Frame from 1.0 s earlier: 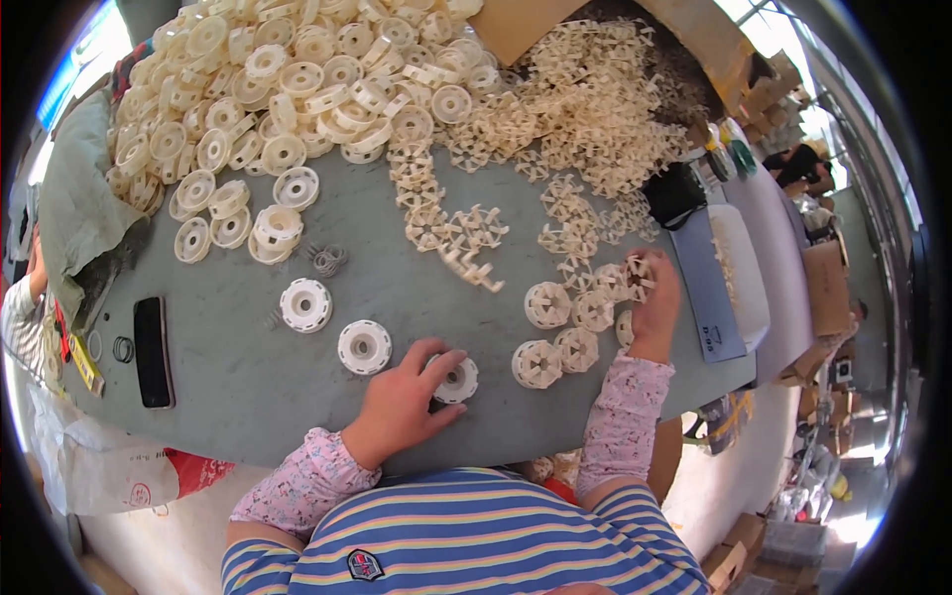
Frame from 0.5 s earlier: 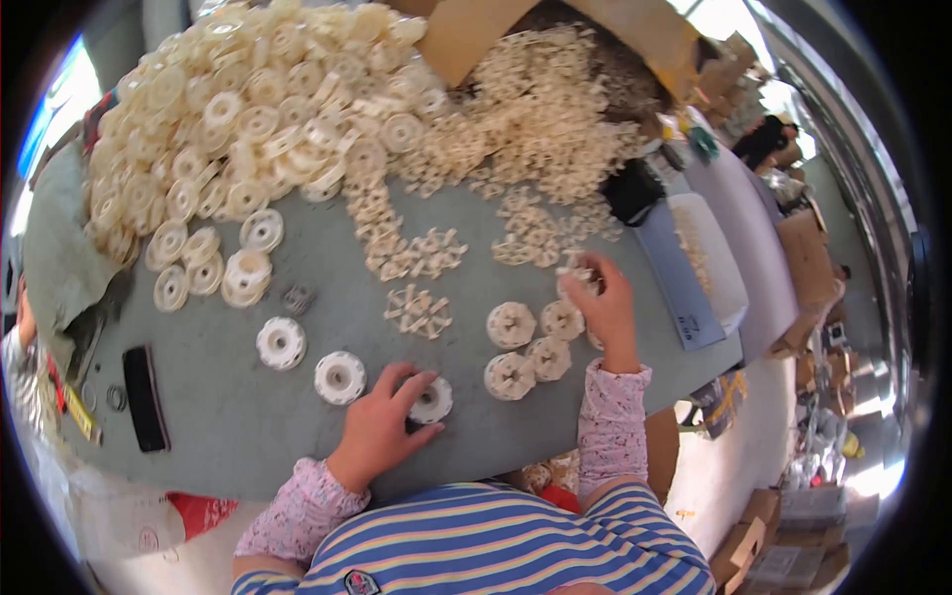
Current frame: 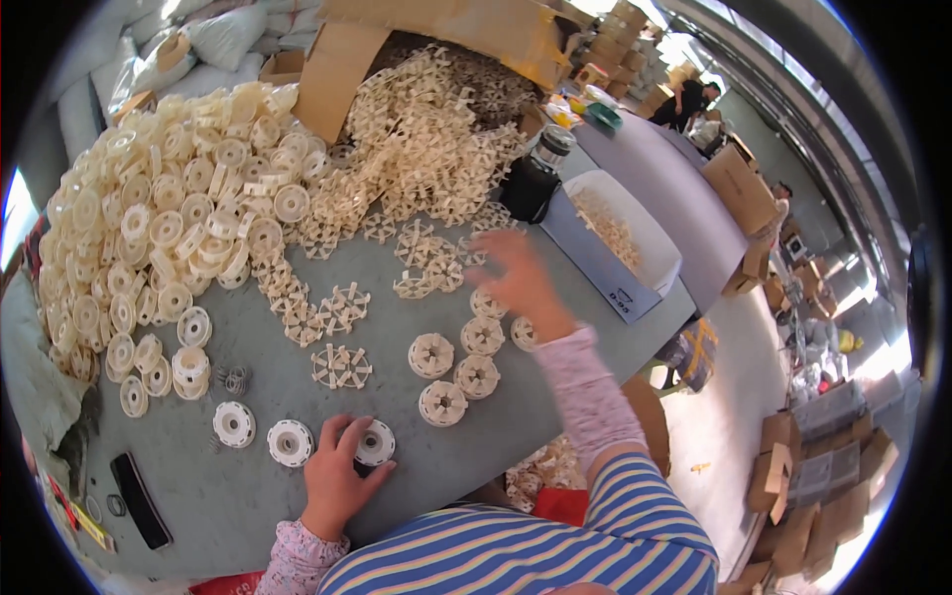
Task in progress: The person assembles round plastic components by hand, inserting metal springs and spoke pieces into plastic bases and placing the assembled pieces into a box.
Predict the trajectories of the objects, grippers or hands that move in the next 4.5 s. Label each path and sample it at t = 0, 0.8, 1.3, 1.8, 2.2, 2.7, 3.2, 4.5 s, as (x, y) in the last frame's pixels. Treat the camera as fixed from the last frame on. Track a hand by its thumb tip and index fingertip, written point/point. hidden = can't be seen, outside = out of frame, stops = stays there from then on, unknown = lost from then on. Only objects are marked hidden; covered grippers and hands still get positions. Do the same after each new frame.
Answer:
white round plastic base: (372, 442) (378, 452) (374, 472) (368, 472) (374, 470) (409, 425) (425, 413) (425, 413)
white round plastic base: (290, 442) (290, 442) (290, 442) (290, 442) (290, 442) (292, 442) (346, 477) (339, 475)
cream plastic spoke piece: hidden (444, 437) (433, 454) (388, 465) (374, 467) (410, 421) (424, 411) (424, 411)
cream plastic spoke piece: (330, 364) (330, 364) (330, 364) (330, 364) (330, 364) (330, 364) (344, 409) (375, 378)
cream plastic spoke piece: (351, 367) (351, 367) (351, 367) (351, 367) (351, 367) (351, 367) (360, 412) (386, 446)
left hand: (386, 466)/(366, 423) (389, 482)/(373, 428) (399, 490)/(389, 454) (403, 496)/(376, 442) (389, 483)/(375, 445) (344, 475)/(311, 438) (375, 498)/(348, 458) (373, 495)/(339, 452)
right hand: (473, 270)/(477, 245) (440, 450)/(434, 418) (469, 467)/(443, 423) (423, 484)/(408, 438) (411, 488)/(398, 443) (432, 439)/(426, 389) (379, 413)/(373, 398) (412, 469)/(381, 422)

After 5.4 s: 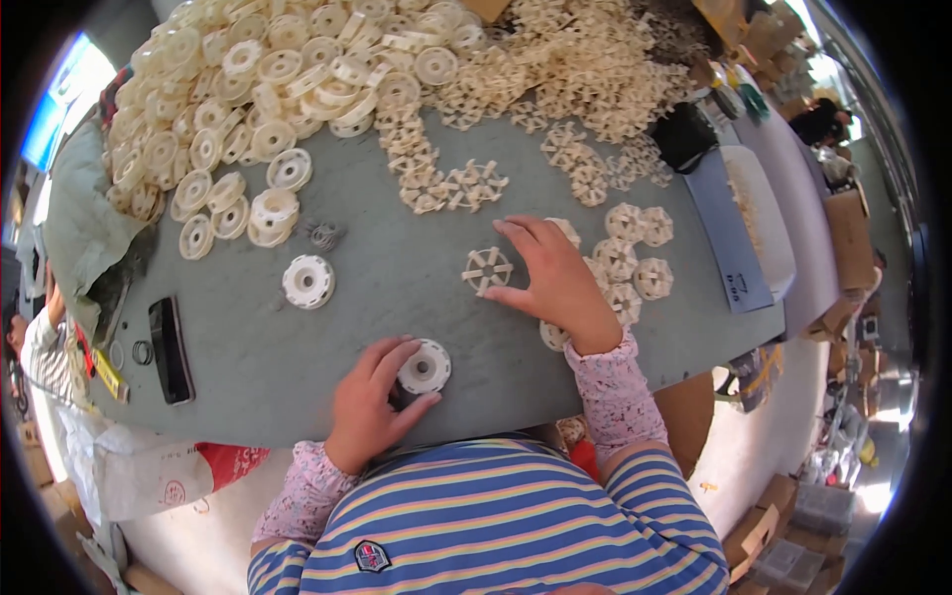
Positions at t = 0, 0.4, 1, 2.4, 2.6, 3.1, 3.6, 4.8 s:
white round plastic base: (424, 366) (416, 370) (410, 373) (563, 332) (563, 332) (563, 332) hidden hidden
white round plastic base: (308, 281) (308, 281) (308, 281) (308, 281) (385, 333) (387, 336) (414, 361) (411, 362)
small metal spring: (280, 302) (280, 302) (280, 302) (347, 322) (391, 346) (380, 344) (412, 360) (411, 361)
cream plastic spoke piece: (486, 271) (478, 297) (416, 369) (563, 330) (563, 330) (563, 330) hidden hidden
cream plastic spoke piece: hidden hidden hidden (433, 286) (429, 285) (429, 285) (449, 271) (453, 296)
cream plastic spoke piece: hidden hidden hidden (454, 294) (454, 294) (454, 294) (475, 289) (487, 311)
left hand: (431, 399)/(415, 347) (433, 400)/(417, 336) (418, 387)/(410, 327) (353, 334)/(341, 306) (408, 369)/(400, 345) (405, 368)/(383, 316) (423, 381)/(412, 345) (424, 384)/(408, 342)
right hand: (497, 286)/(500, 231) (493, 326)/(486, 276) (448, 394)/(421, 349) (457, 311)/(451, 268) (415, 362)/(404, 336) (404, 355)/(393, 339) (488, 315)/(483, 255) (500, 343)/(488, 276)

